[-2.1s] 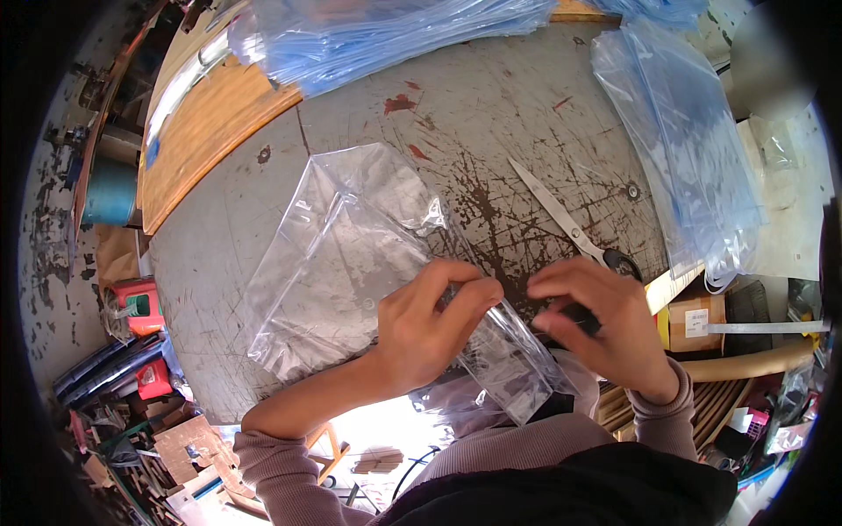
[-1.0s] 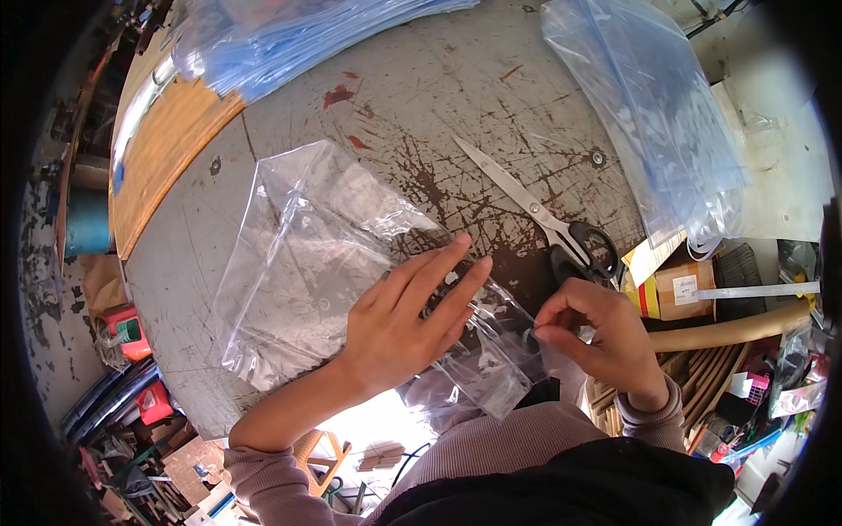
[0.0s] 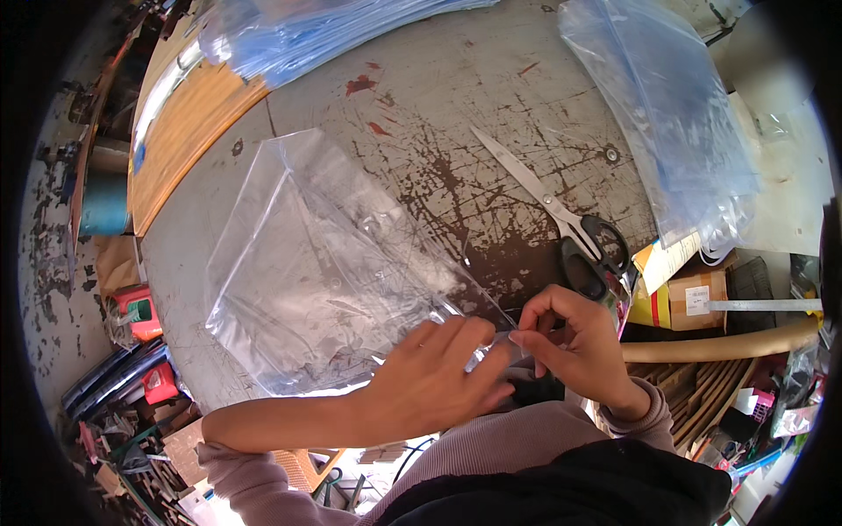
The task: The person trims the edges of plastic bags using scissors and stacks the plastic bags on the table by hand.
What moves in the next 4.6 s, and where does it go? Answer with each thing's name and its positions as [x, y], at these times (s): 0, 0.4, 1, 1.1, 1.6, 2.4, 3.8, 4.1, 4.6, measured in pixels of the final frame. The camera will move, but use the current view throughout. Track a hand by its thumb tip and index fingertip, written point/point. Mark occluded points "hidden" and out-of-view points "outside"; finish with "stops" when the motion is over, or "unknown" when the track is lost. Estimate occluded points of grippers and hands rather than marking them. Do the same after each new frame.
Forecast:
black-handled scissors: [562, 214] [558, 212] [581, 337] [555, 352] [537, 361] [542, 360] [542, 352] [538, 353] [546, 349]
left hand: [486, 378]/[494, 345] [482, 374]/[492, 352] [479, 372]/[502, 349] [478, 373]/[504, 349] [477, 369]/[503, 342] [486, 369]/[506, 340] [487, 362]/[511, 346] [484, 356]/[514, 329] [490, 357]/[521, 337]
right hand: [519, 339]/[525, 325] [578, 274]/[587, 222] [577, 418]/[561, 347] [559, 431]/[546, 372] [546, 438]/[538, 391] [554, 443]/[540, 393] [547, 443]/[537, 383] [541, 450]/[537, 387] [544, 447]/[543, 378]

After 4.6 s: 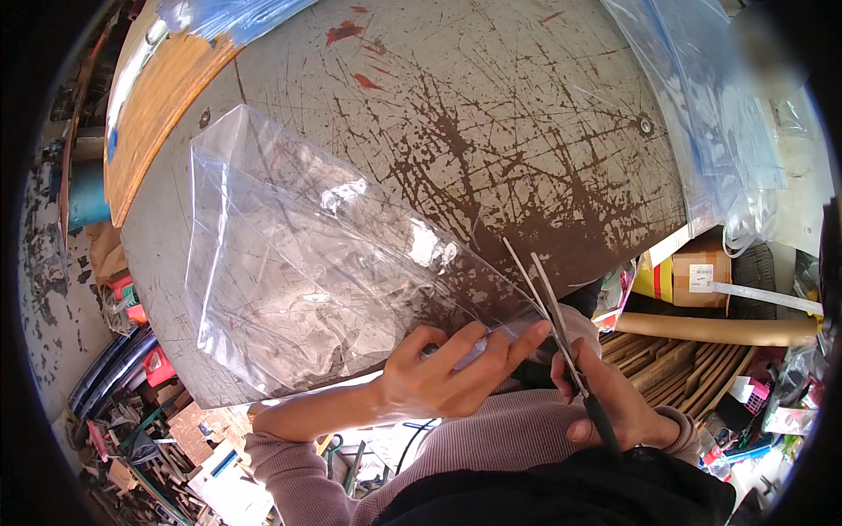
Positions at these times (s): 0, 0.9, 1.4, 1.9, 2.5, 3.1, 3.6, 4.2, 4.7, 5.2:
black-handled scissors: [563, 342] [564, 337] [566, 336] [569, 336] [573, 348] [584, 358] [578, 363] [577, 339] [575, 335] [573, 332]
right hand: [554, 448]/[556, 369] [549, 450]/[555, 361] [556, 445]/[558, 358] [552, 447]/[561, 359] [586, 446]/[559, 382] [623, 433]/[567, 391] [584, 456]/[574, 384] [582, 426]/[571, 366] [574, 431]/[569, 351] [575, 428]/[570, 354]

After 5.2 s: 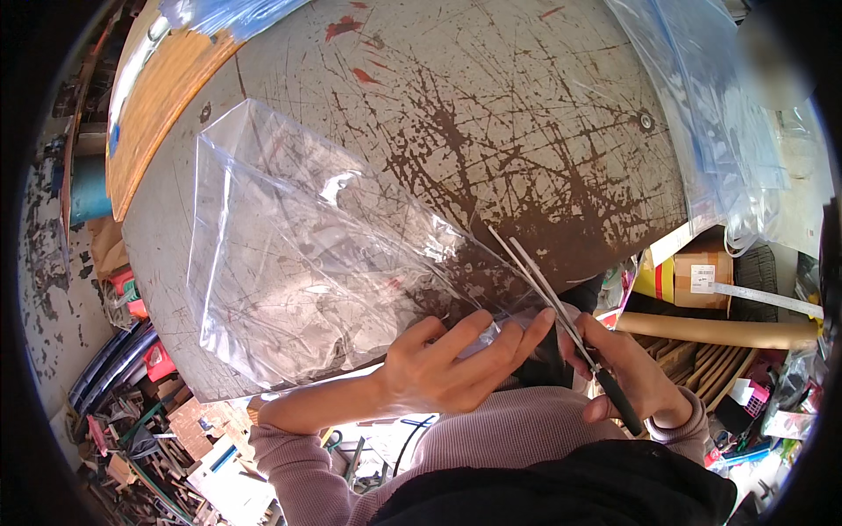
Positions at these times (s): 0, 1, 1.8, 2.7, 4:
black-handled scissors: [572, 330] [596, 224] [601, 184] [607, 170] hidden
clear plastic bag: [329, 259] [316, 260] [310, 261] [341, 246] [350, 210]
left hand: [509, 337]/[537, 322] [495, 342]/[537, 301] [510, 352]/[529, 325] [511, 323]/[519, 244] [512, 316]/[499, 222]
right hand: [573, 428]/[569, 353] [600, 319]/[618, 243] [613, 262]/[637, 195] [625, 231]/[630, 189] [658, 221]/[631, 225]

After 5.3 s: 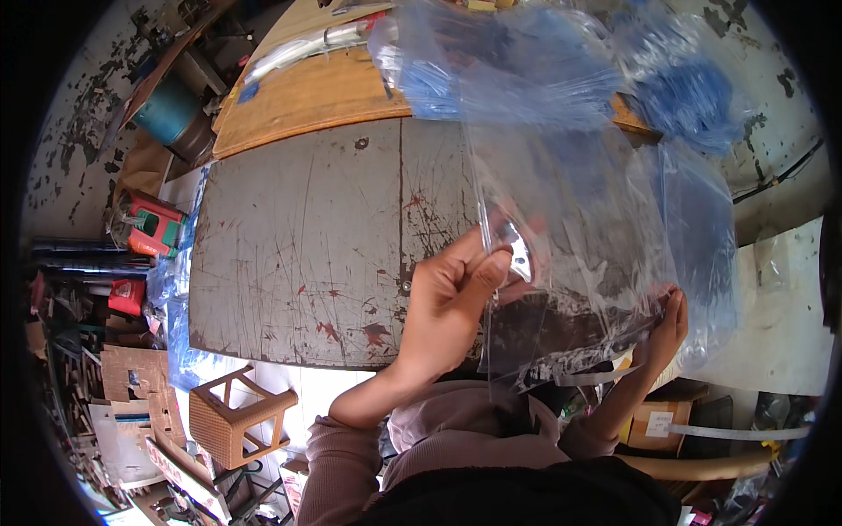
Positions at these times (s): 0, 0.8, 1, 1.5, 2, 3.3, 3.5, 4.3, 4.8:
black-handled scissors: hidden hidden [625, 269] [625, 269] [553, 227] [520, 220] stops
clear plastic bag: [568, 243] [691, 258] [752, 266] [703, 241] hidden hidden hidden hidden hidden
left hand: [506, 260]/[510, 205] [633, 220]/[602, 127] [713, 211]/[696, 107] [660, 290]/[667, 253] [559, 265]/[585, 266] [680, 285]/[677, 277] [682, 288]/[678, 276] [685, 270]/[674, 251] [663, 321]/[675, 294]
right hand: [680, 293]/[665, 285] [778, 327]/[771, 304] unknown

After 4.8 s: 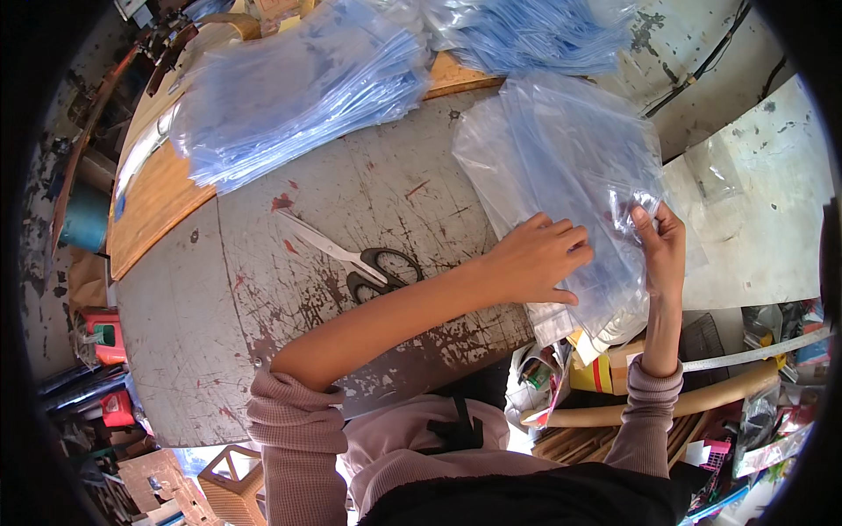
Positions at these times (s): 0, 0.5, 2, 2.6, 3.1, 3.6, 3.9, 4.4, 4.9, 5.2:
stack of bluish plastic bags: [576, 191] [577, 191] [579, 188] [574, 191] [568, 195] [570, 187] [570, 187] [603, 191] [579, 186] [575, 186]
left hand: [571, 298]/[578, 262] [583, 253]/[576, 243] [593, 235]/[573, 227] [547, 263]/[548, 247] [569, 219]/[562, 206] [520, 320]/[555, 289] [546, 285]/[569, 271] [546, 300]/[568, 280] [584, 252]/[591, 242] [594, 264]/[616, 233]
right hand: [632, 207]/[625, 206] [665, 207]/[651, 205] [586, 259]/[600, 227] [640, 257]/[637, 240] [608, 269]/[625, 245] [658, 273]/[662, 258] [585, 307]/[607, 285] [688, 261]/[700, 243] [575, 299]/[623, 239] [648, 227]/[662, 212]

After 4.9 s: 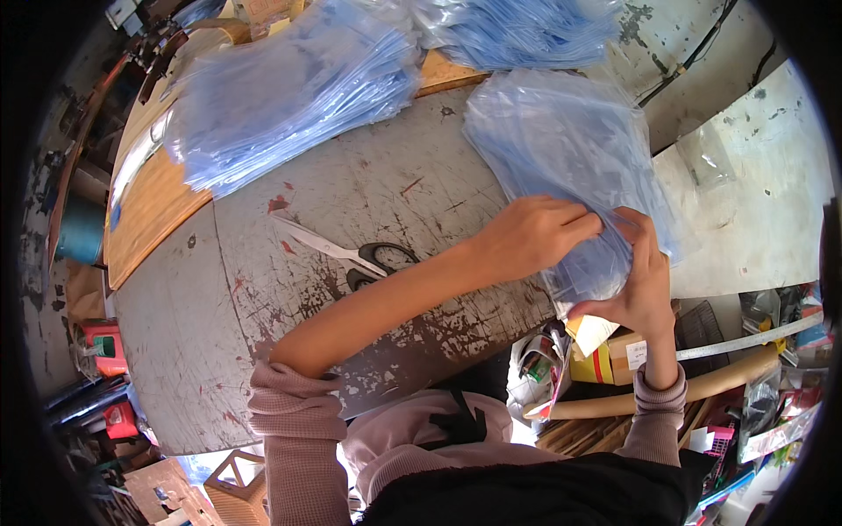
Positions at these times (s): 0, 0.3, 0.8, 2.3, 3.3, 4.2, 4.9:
black-handled scissors: [343, 252] [343, 252] [343, 252] [343, 252] [343, 252] [329, 266] [183, 295]
left hand: [580, 242]/[586, 232] [590, 254]/[610, 222] [552, 281]/[567, 262] [583, 212]/[578, 206] [562, 253]/[554, 242] [386, 320]/[412, 275] [212, 327]/[222, 305]
right hand: [572, 289]/[617, 228] [642, 216]/[655, 200] [633, 270]/[625, 243] [606, 254]/[617, 205] [642, 234]/[625, 196] [564, 302]/[572, 245] [649, 207]/[650, 226]

